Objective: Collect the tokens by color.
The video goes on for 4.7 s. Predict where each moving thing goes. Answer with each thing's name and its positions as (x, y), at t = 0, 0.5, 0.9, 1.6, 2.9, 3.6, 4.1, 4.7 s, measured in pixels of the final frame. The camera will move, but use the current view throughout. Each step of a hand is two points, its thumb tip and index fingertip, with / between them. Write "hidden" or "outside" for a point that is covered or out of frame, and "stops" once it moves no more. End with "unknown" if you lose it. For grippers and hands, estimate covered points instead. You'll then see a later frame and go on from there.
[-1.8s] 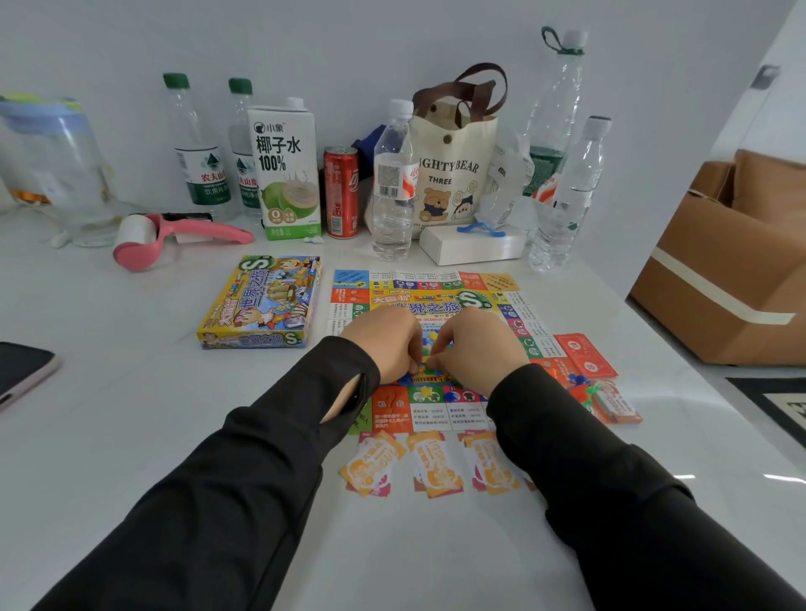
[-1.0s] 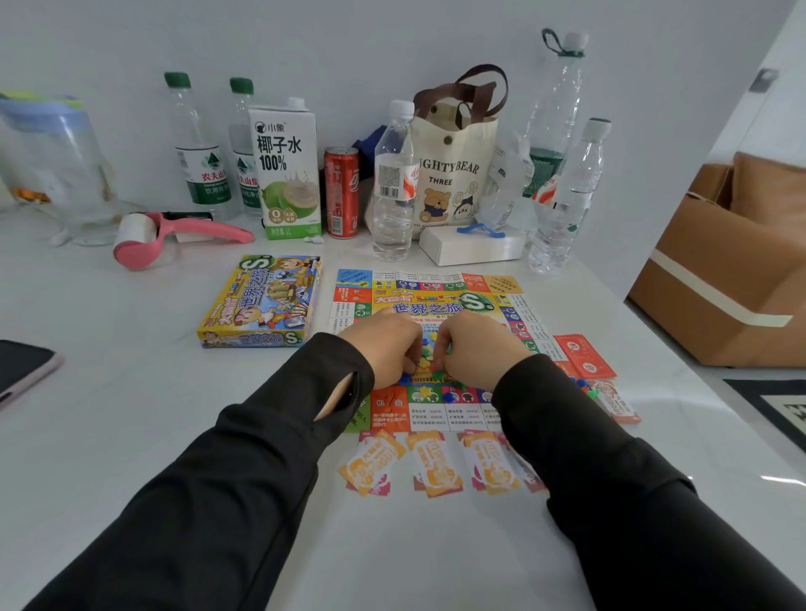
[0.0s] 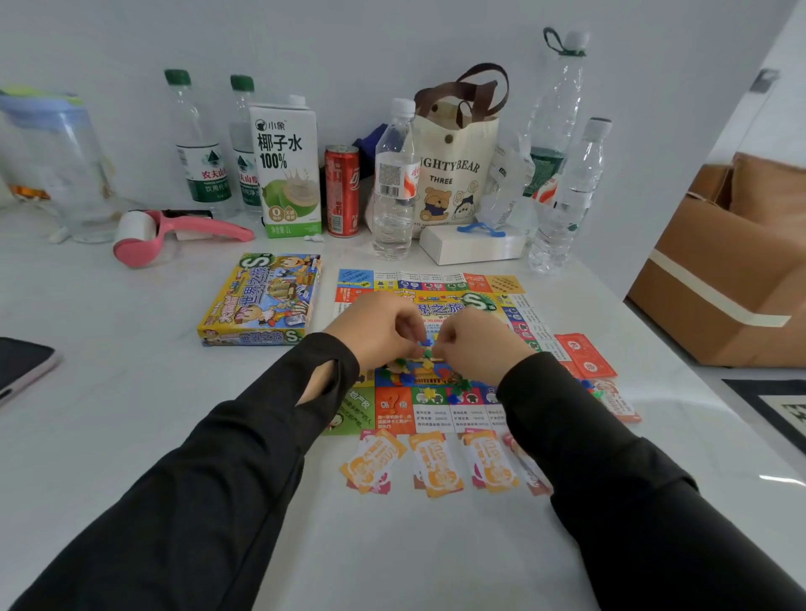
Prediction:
small red tokens: hidden hidden (462, 338) hidden (458, 340) (503, 365) (537, 384) (545, 416)
left hand: (422, 351)/(425, 344) (441, 293)/(444, 290) (414, 271)/(421, 286) (449, 369)/(452, 367) (449, 304)/(452, 309) (418, 334)/(422, 345) (396, 327)/(398, 333) (396, 328)/(398, 334)
right hand: (433, 342)/(436, 355) (444, 314)/(407, 316) (467, 312)/(438, 308) (484, 307)/(479, 304) (459, 314)/(430, 311) (522, 345)/(505, 365) (537, 386)/(522, 404) (556, 375)/(522, 400)

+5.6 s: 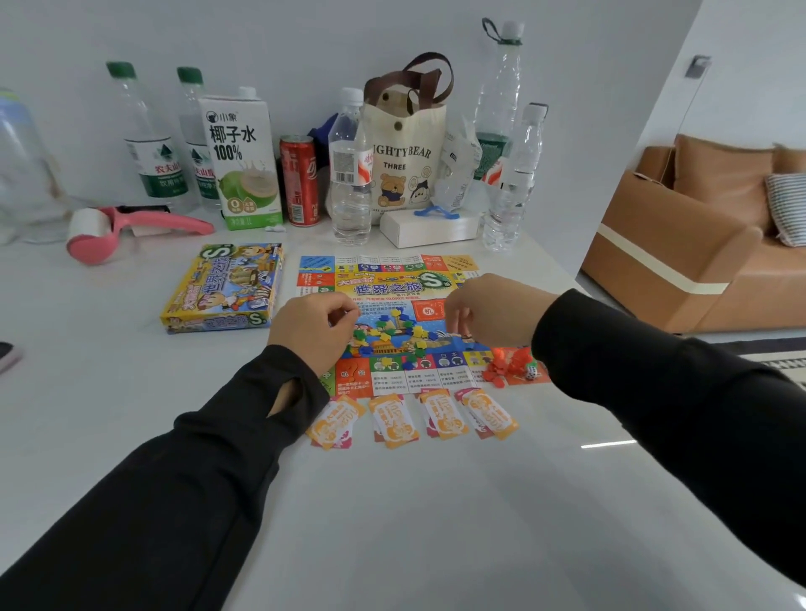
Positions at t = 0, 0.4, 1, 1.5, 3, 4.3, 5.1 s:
left hand: (354, 305)/(357, 310) (342, 302)/(353, 303) (342, 301)/(353, 302) (344, 302)/(355, 304) (343, 300)/(354, 303) (367, 342)/(369, 335) (366, 334)/(370, 338)
right hand: (477, 317)/(448, 328) (411, 334)/(414, 317) (411, 324)/(416, 323) (417, 331)/(423, 329) (390, 309)/(387, 303) (381, 308)/(374, 300) (376, 306)/(373, 300)

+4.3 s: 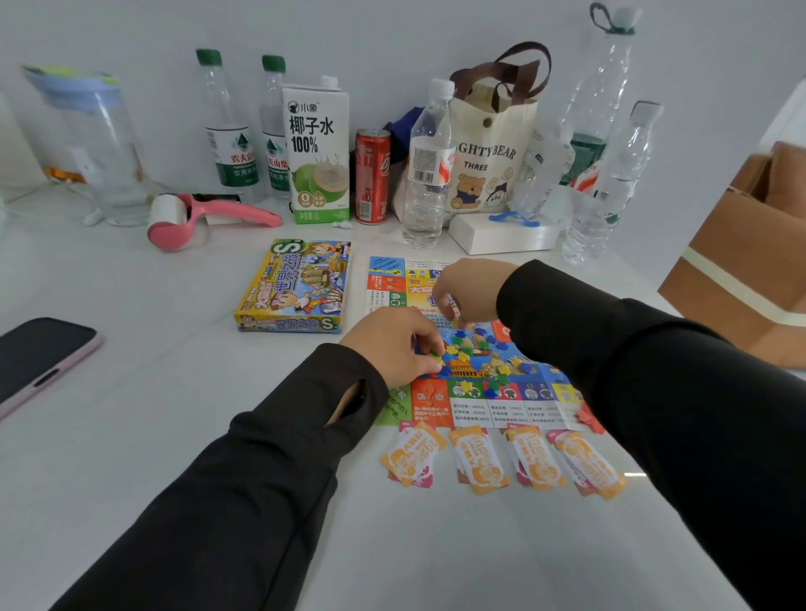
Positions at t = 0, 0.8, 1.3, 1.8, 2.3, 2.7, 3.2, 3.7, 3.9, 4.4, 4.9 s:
small yellow tokens: hidden hidden hidden hidden hidden hidden (417, 337) (426, 348) (410, 340) (369, 331) (403, 346)
left hand: (443, 361)/(446, 354) (442, 352)/(444, 355) (426, 351)/(434, 346) (439, 355)/(428, 350) (435, 350)/(431, 345) (430, 338)/(437, 338) (422, 299)/(456, 303) (423, 317)/(468, 330) (412, 310)/(451, 317) (385, 323)/(401, 295) (414, 316)/(447, 321)
right hand: (455, 322)/(447, 312) (451, 320)/(448, 312) (483, 316)/(485, 322) (505, 330)/(504, 336) (503, 339)/(504, 347) (503, 337)/(505, 345) (507, 282)/(517, 287) (451, 296)/(443, 300) (464, 281)/(458, 281) (438, 427)/(436, 415) (435, 311)/(432, 314)

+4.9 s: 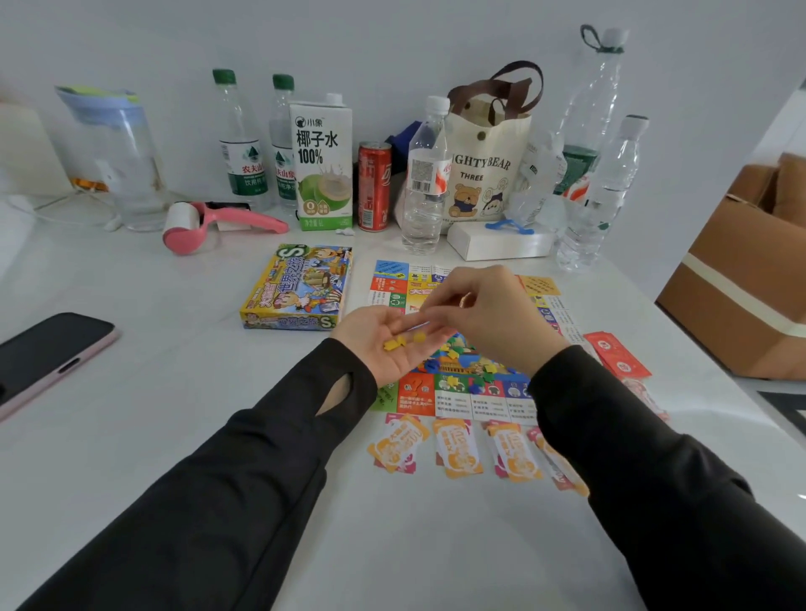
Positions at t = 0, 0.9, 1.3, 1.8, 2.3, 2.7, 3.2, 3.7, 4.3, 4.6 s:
small yellow tokens: (395, 343) (387, 339) (387, 339) (391, 342) (380, 339) (391, 340) (377, 334) (379, 336) (381, 336) (397, 341)
left hand: (406, 315)/(437, 320) (392, 311)/(429, 314) (392, 311)/(429, 315) (400, 314)/(434, 314) (398, 329)/(414, 308) (410, 322)/(430, 312) (365, 301)/(398, 299) (376, 310)/(408, 304) (380, 310)/(410, 306) (406, 313)/(437, 313)
right hand: (423, 310)/(420, 312) (444, 351)/(437, 344) (454, 360)/(447, 360) (456, 289)/(443, 283) (439, 348)/(440, 347) (441, 289)/(441, 299) (438, 384)/(443, 378) (442, 374)/(443, 372) (450, 361)/(442, 362) (439, 291)/(429, 285)

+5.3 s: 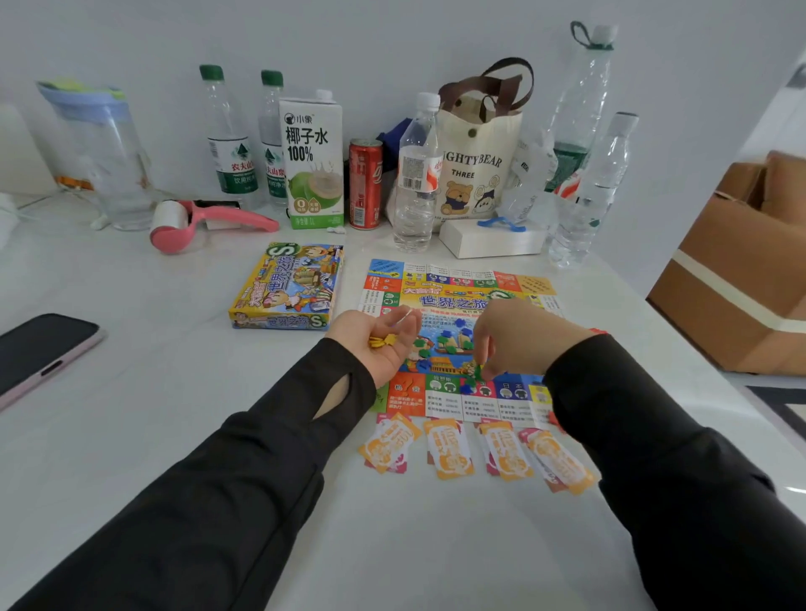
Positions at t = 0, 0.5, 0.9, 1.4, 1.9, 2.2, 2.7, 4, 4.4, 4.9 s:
small yellow tokens: (382, 341) (397, 340) (398, 344) (393, 344) (398, 344) (393, 346) (457, 357) (474, 376) stops
left hand: (396, 337)/(412, 310) (410, 320)/(434, 311) (408, 314)/(440, 314) (404, 316)/(433, 314) (407, 314)/(437, 313) (401, 306)/(414, 316) (451, 321)/(495, 316) (475, 341)/(514, 349) stops
right hand: (473, 373)/(473, 360) (451, 304)/(461, 307) (489, 339)/(508, 343) (485, 362)/(497, 347) (440, 275)/(429, 280) (493, 263)/(493, 284) (547, 306)/(540, 316) (592, 379)/(544, 385) (584, 385)/(547, 398) (586, 379)/(551, 390)

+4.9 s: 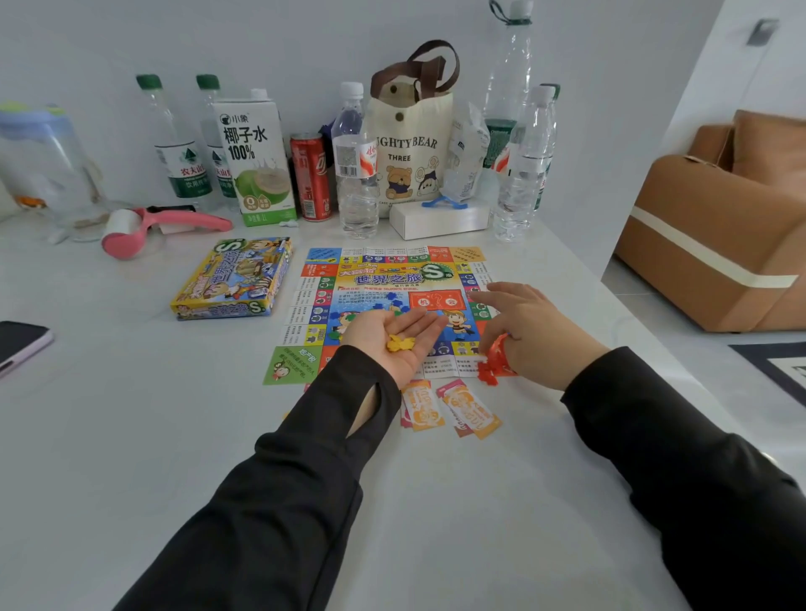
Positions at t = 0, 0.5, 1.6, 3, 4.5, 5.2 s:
left hand: (401, 309)/(436, 313) (399, 309)/(435, 314) (410, 306)/(446, 309) (452, 283)/(472, 277) (372, 255)/(382, 246) (340, 296)/(355, 290)
right hand: (502, 336)/(472, 350) (494, 336)/(473, 348) (492, 357)/(496, 355) (515, 291)/(505, 311) (484, 333)/(447, 337) (420, 293)/(393, 279)

